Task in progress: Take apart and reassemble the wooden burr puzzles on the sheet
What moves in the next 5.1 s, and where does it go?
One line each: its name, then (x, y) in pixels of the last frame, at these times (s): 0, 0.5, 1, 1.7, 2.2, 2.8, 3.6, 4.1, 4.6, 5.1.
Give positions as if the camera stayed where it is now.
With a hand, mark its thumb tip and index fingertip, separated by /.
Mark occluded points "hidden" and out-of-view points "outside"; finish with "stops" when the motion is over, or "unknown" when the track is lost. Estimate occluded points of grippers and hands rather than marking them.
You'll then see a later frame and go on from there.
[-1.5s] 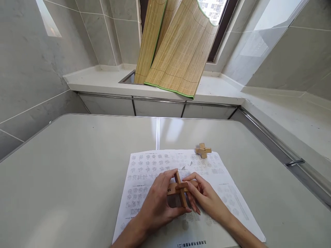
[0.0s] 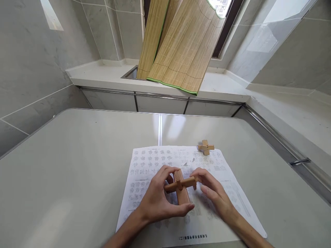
flat wooden puzzle piece with side notch: (182, 189) (181, 190) (179, 184) (152, 160) (150, 159) (150, 159) (150, 159) (150, 159) (150, 159) (149, 165)
flat notched wooden puzzle piece marked 3: (182, 185) (179, 186) (178, 188) (181, 178) (184, 178) (188, 184) (180, 183) (133, 173) (140, 171) (142, 173)
flat wooden puzzle piece with closed slot: (179, 185) (178, 187) (177, 182) (185, 178) (188, 178) (201, 190) (199, 184) (172, 168) (153, 160) (150, 163)
left hand: (193, 207)/(184, 175) (194, 212)/(184, 176) (192, 205)/(183, 168) (158, 165)/(148, 149) (177, 176)/(174, 190) (180, 178)/(180, 193) (175, 175)/(172, 191) (130, 159)/(124, 174) (137, 157)/(129, 171) (153, 172)/(149, 160)
right hand: (198, 184)/(190, 181) (190, 185)/(188, 190) (189, 186)/(186, 189) (192, 175)/(190, 181) (197, 175)/(197, 184) (206, 186)/(193, 181) (197, 177)/(191, 174) (173, 161)/(172, 161) (156, 157)/(157, 159) (152, 156)/(156, 161)

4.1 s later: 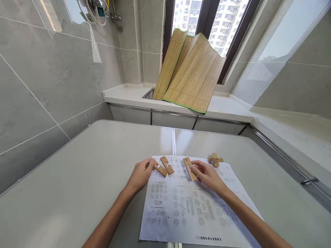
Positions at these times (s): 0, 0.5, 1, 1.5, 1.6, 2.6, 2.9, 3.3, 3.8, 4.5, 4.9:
flat wooden puzzle piece with side notch: (167, 165) (167, 165) (167, 169) (164, 163) (160, 161) (162, 157) stops
flat notched wooden puzzle piece marked 3: (160, 169) (162, 170) (164, 172) (156, 162) (154, 159) (158, 160) stops
flat wooden puzzle piece with closed slot: (190, 169) (172, 163) (170, 165) (168, 160) (168, 160) (167, 154) stops
notched wooden block with circled end mark: (215, 160) (215, 160) (215, 160) (215, 160) (215, 160) (214, 158) (208, 164) (198, 178) (202, 186) (201, 183) (195, 184)
notched wooden block with narrow neck: (216, 160) (216, 160) (216, 160) (216, 160) (216, 160) (215, 157) (209, 163) (199, 175) (204, 185) (200, 179) (197, 179)
wooden block with square notch: (215, 160) (215, 160) (215, 160) (215, 160) (215, 160) (214, 158) (208, 164) (198, 178) (203, 193) (199, 186) (196, 186)
left hand: (156, 159)/(150, 171) (158, 160)/(152, 171) (172, 174)/(168, 163) (168, 165)/(168, 156) (173, 164)/(172, 155) (195, 181)/(197, 185) (194, 177)/(197, 180) (206, 181)/(202, 169) (210, 200)/(210, 176) (206, 192)/(202, 173) (201, 192)/(200, 174)
right hand: (190, 165)/(188, 166) (173, 162)/(173, 164) (170, 161)/(173, 166) (206, 169)/(209, 180) (207, 168)/(209, 178) (212, 163)/(214, 154) (213, 163)/(212, 167) (206, 176)/(206, 176) (205, 185)/(206, 200) (204, 180)/(201, 180) (203, 180)/(199, 178)

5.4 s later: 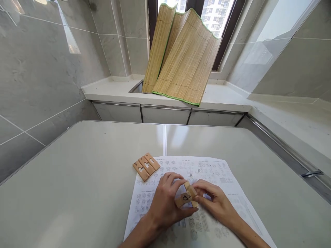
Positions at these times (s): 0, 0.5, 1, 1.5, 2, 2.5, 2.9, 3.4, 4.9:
notched wooden block with circled end mark: (187, 197) (194, 175) (186, 190) (191, 177) (187, 185) (186, 186) (188, 187) (187, 195) (140, 183)
notched wooden block with narrow neck: (185, 198) (176, 179) (176, 179) (176, 179) (181, 186) (180, 188) (182, 188) (181, 195) (136, 187)
wooden block with square notch: (191, 195) (187, 182) (183, 174) (166, 174) (175, 185) (173, 186) (176, 190) (176, 196) (130, 192)
left hand: (194, 210)/(190, 185) (181, 188)/(175, 166) (180, 181)/(180, 183) (166, 177)/(166, 180) (182, 197)/(181, 175) (179, 197)/(182, 174) (182, 203)/(185, 177) (188, 206)/(189, 185) (128, 154)/(127, 154)
right hand: (193, 194)/(189, 193) (196, 182)/(193, 177) (192, 192)/(187, 188) (195, 184)/(197, 184) (192, 195)/(191, 189) (187, 199)/(183, 192) (187, 198)/(184, 194) (189, 203)/(184, 190) (190, 198)/(185, 194)

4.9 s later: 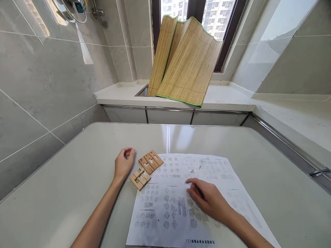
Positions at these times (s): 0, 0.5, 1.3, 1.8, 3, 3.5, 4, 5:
flat wooden puzzle piece with side notch: (151, 161) (151, 161) (155, 162) (167, 164) (188, 164) stops
flat notched wooden puzzle piece marked 3: (146, 165) (146, 165) (150, 166) hidden (175, 173) (181, 166) (195, 174) (196, 177)
flat wooden puzzle piece with closed slot: (156, 158) (156, 158) (158, 158) (170, 162) (197, 173) (200, 173) (203, 168) (193, 183)
left hand: (135, 149)/(133, 150) (138, 150)/(138, 154) (158, 168)/(156, 154) (167, 173)/(169, 161) (176, 179)/(175, 172) (178, 171)/(177, 184) (190, 178)/(191, 192) (192, 180)/(192, 195)
right hand: (190, 188)/(186, 186) (191, 190)/(202, 201) (188, 190)/(200, 205) (188, 189)/(200, 203) (193, 185)/(197, 162) (197, 186)/(200, 161) (215, 174)/(196, 161) (203, 204)/(187, 173)

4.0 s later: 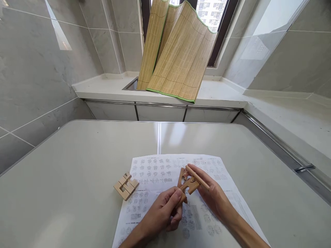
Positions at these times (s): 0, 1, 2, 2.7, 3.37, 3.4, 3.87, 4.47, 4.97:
flat wooden puzzle piece with side notch: (182, 179) (182, 179) (182, 179) (180, 186) (191, 184) (191, 184) (190, 187) (186, 199) (187, 202)
flat notched wooden puzzle piece marked 3: (189, 186) (191, 190) (191, 188) (167, 168) (176, 175) (176, 175) (176, 177) (181, 186) (185, 187)
flat wooden puzzle piece with closed slot: (198, 178) (187, 197) (188, 196) (167, 174) (175, 183) (174, 183) (175, 184) (181, 194) (185, 195)
left hand: (183, 190)/(184, 204) (185, 192)/(186, 209) (186, 195)/(195, 205) (170, 177)/(175, 187) (180, 187)/(184, 189) (180, 187)/(184, 190) (181, 189)/(182, 199) (187, 203)/(188, 219) (189, 207)/(196, 214)
right hand: (211, 184)/(189, 166) (199, 223)/(179, 181) (202, 224)/(180, 180) (180, 196)/(181, 171) (202, 196)/(184, 172) (202, 197)/(184, 171) (199, 203)/(183, 170) (195, 216)/(176, 178) (189, 220)/(178, 182)

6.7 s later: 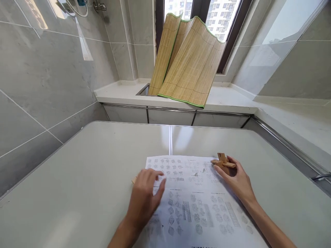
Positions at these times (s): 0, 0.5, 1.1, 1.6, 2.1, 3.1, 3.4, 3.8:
flat wooden puzzle piece with side notch: (226, 165) (226, 165) (232, 162) stops
notched wooden block with circled end mark: (148, 175) (147, 176) (193, 182) (198, 178) (198, 178) (195, 184) stops
notched wooden block with narrow neck: (145, 179) (144, 180) (189, 184) (189, 183) (190, 182) (195, 182) stops
wooden block with square notch: (134, 181) (141, 185) (185, 188) (182, 181) (190, 187) (196, 193) stops
left hand: (163, 179)/(164, 177) (151, 180)/(141, 168) (193, 195)/(193, 169) (191, 196)/(184, 171) (198, 199)/(192, 171) (206, 211)/(198, 180) stops
right hand: (216, 166)/(227, 156) (218, 164)/(230, 155) (212, 177)/(208, 174) (198, 187)/(198, 183) (206, 185)/(198, 182) (202, 185)/(198, 184) (201, 185)/(197, 185) (199, 185)/(197, 186)

